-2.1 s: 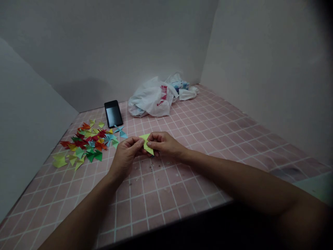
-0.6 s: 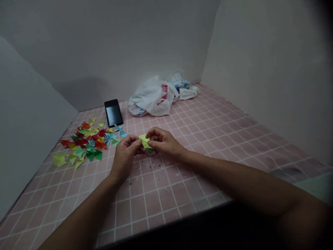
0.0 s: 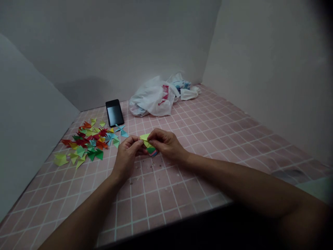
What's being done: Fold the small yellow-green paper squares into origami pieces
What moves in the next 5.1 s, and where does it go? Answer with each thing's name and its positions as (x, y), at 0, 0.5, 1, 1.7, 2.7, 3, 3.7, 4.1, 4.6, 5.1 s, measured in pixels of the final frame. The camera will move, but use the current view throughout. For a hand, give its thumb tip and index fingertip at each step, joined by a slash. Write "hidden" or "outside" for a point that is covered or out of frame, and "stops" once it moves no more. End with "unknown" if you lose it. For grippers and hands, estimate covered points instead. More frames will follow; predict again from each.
left hand: (145, 141)/(142, 143) (142, 139)/(142, 144) (145, 139)/(144, 144) (146, 140)/(146, 144) (149, 142)/(146, 146) (149, 142)/(146, 146) (152, 145)/(150, 148) (154, 148)/(152, 150) (155, 146)/(153, 148) (154, 145)/(150, 151)
right hand: (149, 142)/(150, 143) (149, 142)/(150, 146) (149, 143)/(151, 148) (146, 142)/(152, 150) (150, 138)/(157, 144) (150, 138)/(156, 145) (146, 143)/(152, 148) (144, 142)/(154, 149) (146, 141)/(155, 146) (145, 142)/(152, 147)

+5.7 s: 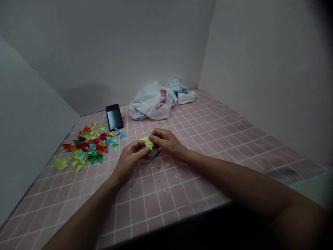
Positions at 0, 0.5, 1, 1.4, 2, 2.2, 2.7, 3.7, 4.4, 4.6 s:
left hand: (152, 148)/(151, 145) (144, 144)/(143, 148) (137, 144)/(141, 147) (138, 145)/(141, 148) (143, 146)/(143, 150) (147, 147)/(145, 150) (145, 145)/(143, 148) (146, 145)/(146, 149) stops
right hand: (149, 137)/(153, 142) (148, 141)/(148, 136) (148, 137)/(150, 142) (147, 138)/(149, 144) (147, 138)/(150, 141) (149, 139)/(148, 135) (147, 144)/(145, 140) (146, 143)/(149, 145) stops

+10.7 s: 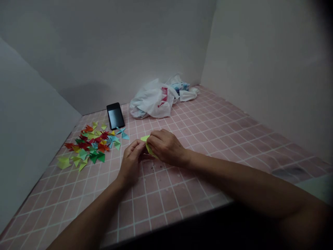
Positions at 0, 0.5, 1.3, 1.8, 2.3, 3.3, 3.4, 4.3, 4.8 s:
left hand: (145, 144)/(147, 150) (147, 144)/(147, 148) (146, 143)/(146, 146) stops

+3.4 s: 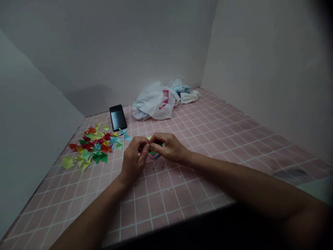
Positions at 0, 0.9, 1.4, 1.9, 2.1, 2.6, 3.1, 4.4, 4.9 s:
left hand: (148, 146)/(149, 147) (147, 145)/(148, 146) (147, 145)/(148, 146) (150, 146)/(145, 141) (149, 143)/(145, 141) (149, 144)/(146, 142) (149, 144)/(143, 141) (149, 148)/(146, 152) (148, 149)/(146, 151)

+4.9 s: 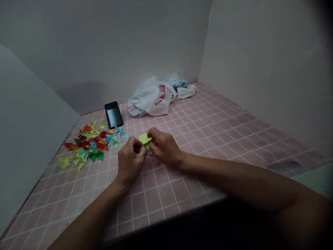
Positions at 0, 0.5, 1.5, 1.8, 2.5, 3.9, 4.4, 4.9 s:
left hand: (143, 145)/(142, 148) (148, 144)/(144, 138) (151, 143)/(148, 139) (150, 144)/(147, 140) (147, 141)/(143, 140) (144, 141)/(145, 144) (142, 141)/(143, 145) (142, 140)/(142, 145)
right hand: (153, 142)/(149, 141) (152, 140)/(152, 141) (151, 140)/(154, 143) (150, 141)/(153, 144) (144, 138)/(149, 139) (144, 142)/(148, 144) stops

